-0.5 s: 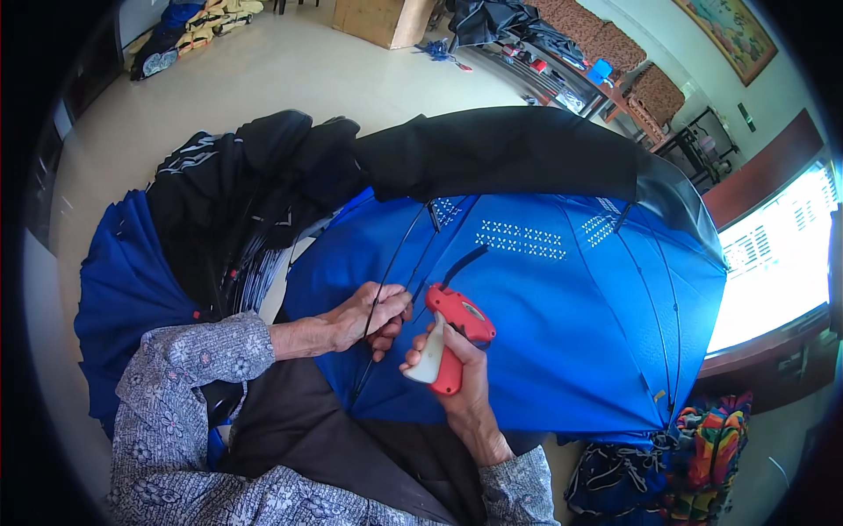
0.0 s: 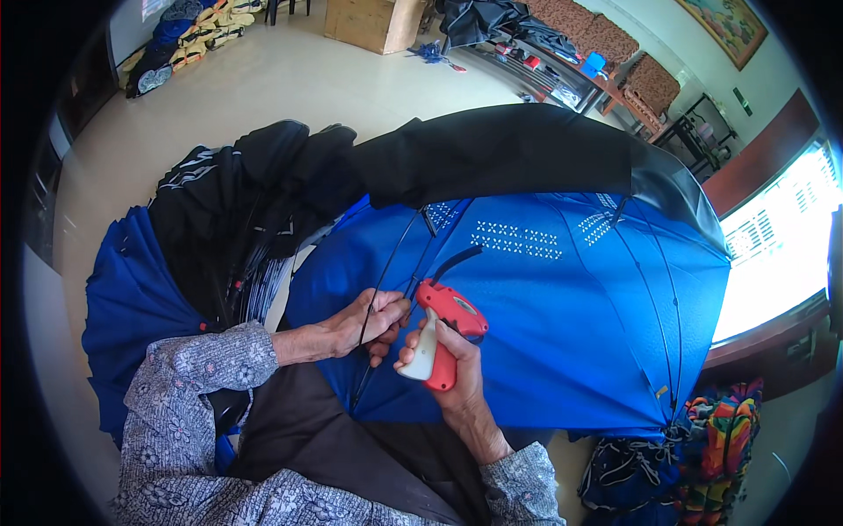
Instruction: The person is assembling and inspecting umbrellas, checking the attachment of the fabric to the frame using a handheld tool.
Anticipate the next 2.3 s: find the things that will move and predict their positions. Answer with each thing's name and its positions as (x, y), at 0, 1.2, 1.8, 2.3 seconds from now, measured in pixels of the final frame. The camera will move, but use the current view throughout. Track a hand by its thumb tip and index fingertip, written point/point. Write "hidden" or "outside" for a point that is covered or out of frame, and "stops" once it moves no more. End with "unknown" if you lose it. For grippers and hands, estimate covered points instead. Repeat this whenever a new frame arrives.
blue and black umbrella: (520, 270) (530, 261) (544, 289) (522, 265)
red tagging gun: (445, 327) (593, 341) (413, 347) (429, 348)
left hand: (408, 301)/(403, 325) (346, 176)/(339, 198) (592, 185)/(604, 179) (437, 212)/(438, 234)
right hand: (441, 320)/(421, 321) (565, 345)/(567, 331) (394, 342)/(387, 341) (411, 344)/(403, 342)

